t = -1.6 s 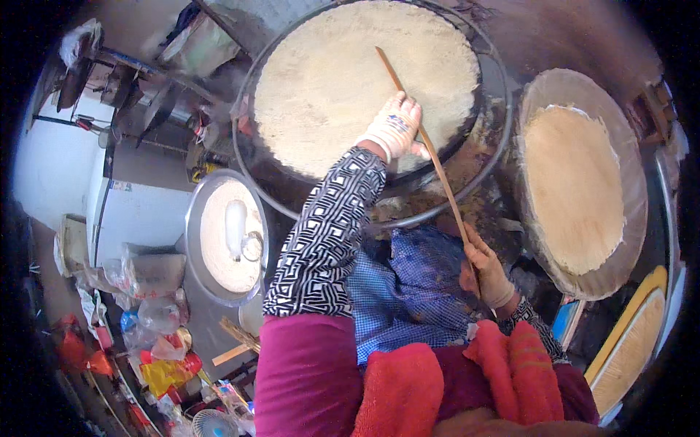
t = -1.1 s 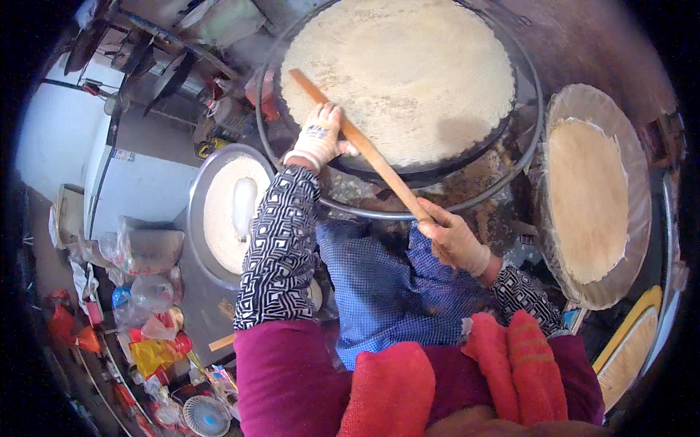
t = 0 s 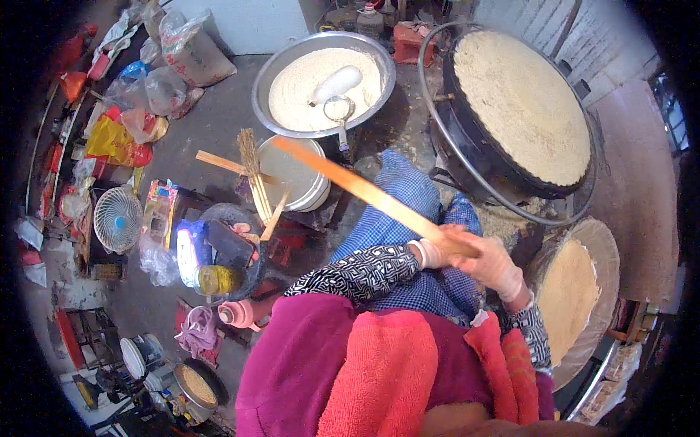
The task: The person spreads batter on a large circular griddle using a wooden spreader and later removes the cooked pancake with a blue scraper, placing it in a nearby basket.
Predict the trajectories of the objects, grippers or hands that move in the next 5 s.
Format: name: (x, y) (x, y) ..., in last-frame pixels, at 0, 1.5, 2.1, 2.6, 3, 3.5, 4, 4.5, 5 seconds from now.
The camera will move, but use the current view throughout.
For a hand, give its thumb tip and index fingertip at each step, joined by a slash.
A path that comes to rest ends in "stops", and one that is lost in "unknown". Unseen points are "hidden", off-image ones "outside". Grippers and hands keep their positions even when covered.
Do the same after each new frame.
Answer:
wide flat wooden spatula: (370, 193) (288, 220) stops
blue scraper: hidden (524, 334) (542, 191) (540, 188) (537, 186) (527, 182) (522, 183) (516, 154) (508, 109)
large thin round pancake: (522, 106) (522, 106) (522, 106) (522, 106) (522, 106) (546, 122) (546, 127) (551, 122) (554, 120)
round black griddle with ring handle: (517, 113) (517, 113) (517, 113) (529, 139) (543, 125) (550, 134) stops
left hand: (459, 259)/(464, 242) (438, 191)/(433, 172) (400, 102)/(401, 82) (428, 64)/(441, 62) (450, 164)/(443, 161) (448, 221)/(453, 187) (448, 216)/(448, 186) (454, 218)/(455, 190) (414, 114)/(413, 91)
right hand: (454, 258)/(449, 228) (494, 339)/(498, 331) (530, 215)/(533, 204) (538, 216)/(540, 207) (533, 208)/(536, 202) (534, 196)/(535, 189) (534, 196)/(535, 188) (528, 176)/(523, 160) (519, 134)/(516, 124)

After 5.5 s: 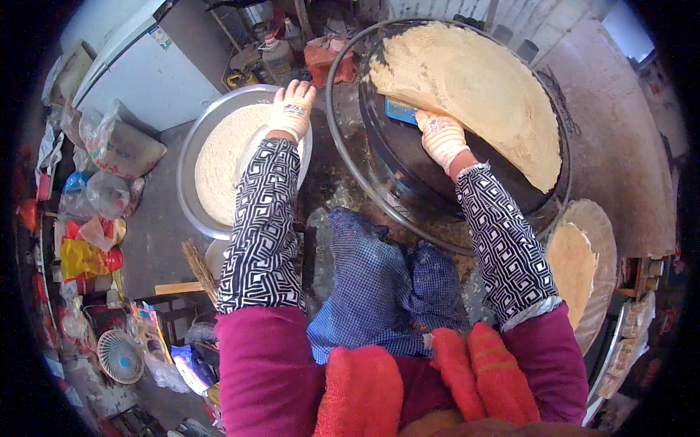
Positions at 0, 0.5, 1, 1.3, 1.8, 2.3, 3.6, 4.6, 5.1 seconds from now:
blue scraper: (401, 111) (418, 111) (435, 110) (443, 109) (450, 110) hidden (478, 397) (487, 405) (487, 405)
large thin round pancake: (472, 93) (489, 103) (494, 110) (497, 111) (502, 118) (507, 118) (461, 172) (499, 225) (497, 219)
left hand: (303, 107)/(314, 89) (477, 284)/(480, 276) (397, 300)/(396, 273) (389, 301)/(388, 275) (327, 192)/(315, 159) (381, 94)/(376, 40) (422, 191)/(403, 155) (471, 216)/(477, 187) (444, 271)/(449, 248)
right hand: (426, 123)/(419, 114) (425, 129)/(424, 119) (434, 124)/(434, 118) (443, 121)/(442, 118) (451, 119)/(450, 117) (454, 118)/(451, 115) (469, 396)/(475, 396) (508, 296)/(480, 278) (523, 276)/(521, 267)

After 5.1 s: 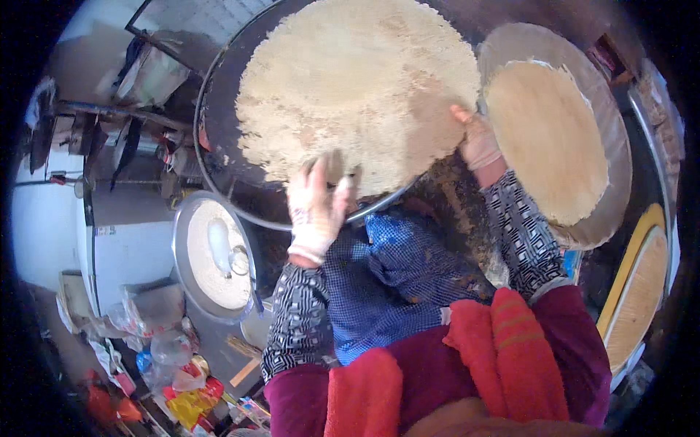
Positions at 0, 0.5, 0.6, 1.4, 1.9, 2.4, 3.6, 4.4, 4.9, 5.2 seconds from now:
wide flat wooden spatula: (292, 361) (292, 361) (292, 361) (292, 361) (292, 361) (292, 361) (318, 357) (306, 362) stops
long curved wooden spreader: hidden hidden hidden hidden hidden (282, 397) (262, 391) (305, 217) (318, 196) (313, 203)
large thin round pancake: (355, 93) (567, 113) (603, 110) (549, 139) (549, 140) (534, 153) stops
round black griddle with ring handle: (317, 96) (314, 88) (299, 94) (301, 91) (303, 89) (289, 104) stops
metal ladle with blue handle: (249, 280) (249, 280) (249, 280) (249, 280) (249, 280) (249, 280) (249, 280) (247, 283) (245, 266) (245, 280)
left hand: (339, 184)/(321, 162) (375, 206)/(359, 197) (392, 200)/(373, 188) (284, 235)/(273, 223) (352, 220)/(338, 215) (439, 305)/(429, 301) (346, 377)/(334, 367) (261, 284)/(263, 282) (263, 287)/(254, 278) (254, 284)/(257, 281)
right hand: (458, 109)/(449, 104) (636, 69)/(635, 68) unknown

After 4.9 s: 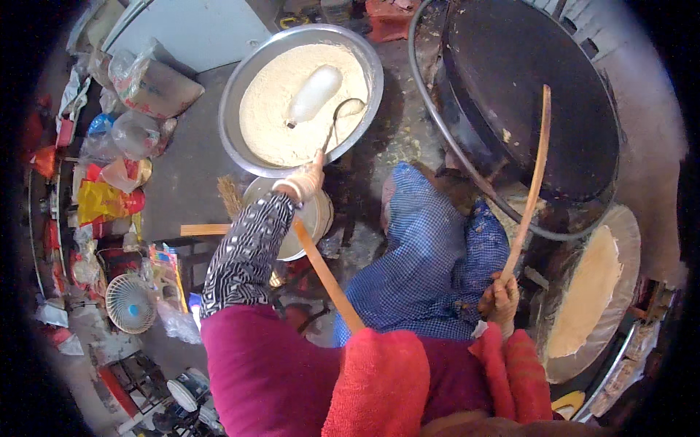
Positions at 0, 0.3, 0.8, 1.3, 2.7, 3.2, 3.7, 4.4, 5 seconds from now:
long curved wooden spreader: (536, 186) (543, 191) (550, 171) (584, 152) (580, 153) (504, 142) (539, 130) (561, 149) (566, 149)
round black griddle with ring handle: (530, 96) (530, 96) (530, 96) (530, 96) (530, 96) (530, 96) (516, 82) (517, 91) (523, 93)
metal ladle with blue handle: (330, 135) (334, 151) (313, 169) (315, 106) (338, 107) (299, 153) (303, 171) stops
left hand: (323, 169)/(318, 152) (333, 162)/(335, 161) (310, 178)/(316, 185) (280, 139)/(296, 136) (341, 167)/(327, 136) (301, 174)/(295, 158) (490, 217)/(490, 188) (486, 206)/(491, 182) (474, 194)/(472, 168)
right hand: (498, 280)/(496, 277) (506, 276)/(502, 271) (510, 243)/(503, 246) (540, 186)/(541, 190) (541, 217)/(541, 214) (520, 203)/(523, 204) (539, 188)/(541, 194) (555, 195)/(560, 200) (565, 197)/(566, 202)

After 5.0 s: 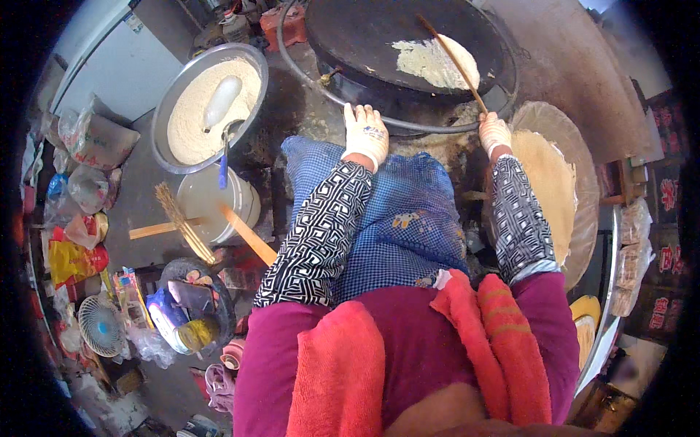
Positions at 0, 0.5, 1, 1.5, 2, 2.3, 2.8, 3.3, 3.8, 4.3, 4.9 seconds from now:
long curved wooden spreader: (456, 63) (423, 72) (447, 54) (459, 62) (445, 61) (420, 70) (456, 56) (463, 65) (422, 62) (459, 69) (452, 64)
round black griddle with ring handle: (407, 38) (405, 44) (401, 35) (408, 34) (406, 33) (405, 36) (403, 33) (407, 40) (390, 40) (403, 43) (400, 39)
left hand: (380, 130)/(372, 109) (361, 122)/(351, 103) (347, 111)/(329, 93) (382, 136)/(373, 109) (356, 122)/(345, 101) (334, 110)/(328, 93) (372, 129)/(367, 106) (350, 122)/(341, 99) (337, 129)/(329, 111) (373, 154)/(367, 126) (348, 137)/(337, 114)
right hand: (479, 113)/(485, 120) (468, 116)/(474, 123) (471, 108)/(479, 113) (479, 115)/(485, 121) (475, 113)/(483, 119) (468, 117)/(475, 123) (478, 108)/(484, 114) (479, 114)/(481, 120) (461, 112)/(460, 114) (477, 116)/(479, 120) (472, 114)/(476, 117)

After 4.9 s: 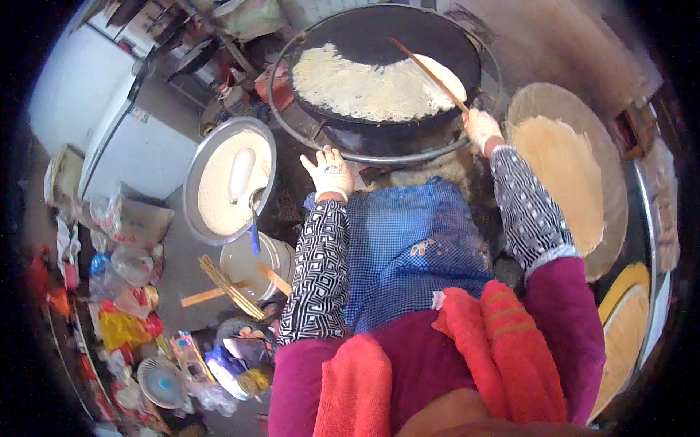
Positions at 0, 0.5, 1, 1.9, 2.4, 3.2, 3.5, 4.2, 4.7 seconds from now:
long curved wooden spreader: (431, 74) (447, 77) (435, 75) (434, 75) (443, 76) (418, 82) (415, 90) (441, 77) (422, 81)
round black griddle with ring handle: (385, 64) (388, 80) (384, 92) (380, 79) (385, 69) (379, 72) (377, 79) (392, 60) (391, 66)
left hand: (348, 171)/(333, 152) (391, 168)/(385, 149) (371, 162)/(363, 148) (382, 169)/(368, 149) (359, 163)/(347, 147) (374, 171)/(361, 150) (357, 165)/(349, 149) (386, 168)/(372, 149) (391, 179)/(378, 155)
right hand: (464, 119)/(471, 121) (478, 116)/(486, 119) (474, 114)/(483, 117) (468, 114)/(477, 118) (476, 114)/(485, 118) (472, 116)/(480, 118) (470, 126)/(478, 127) stops

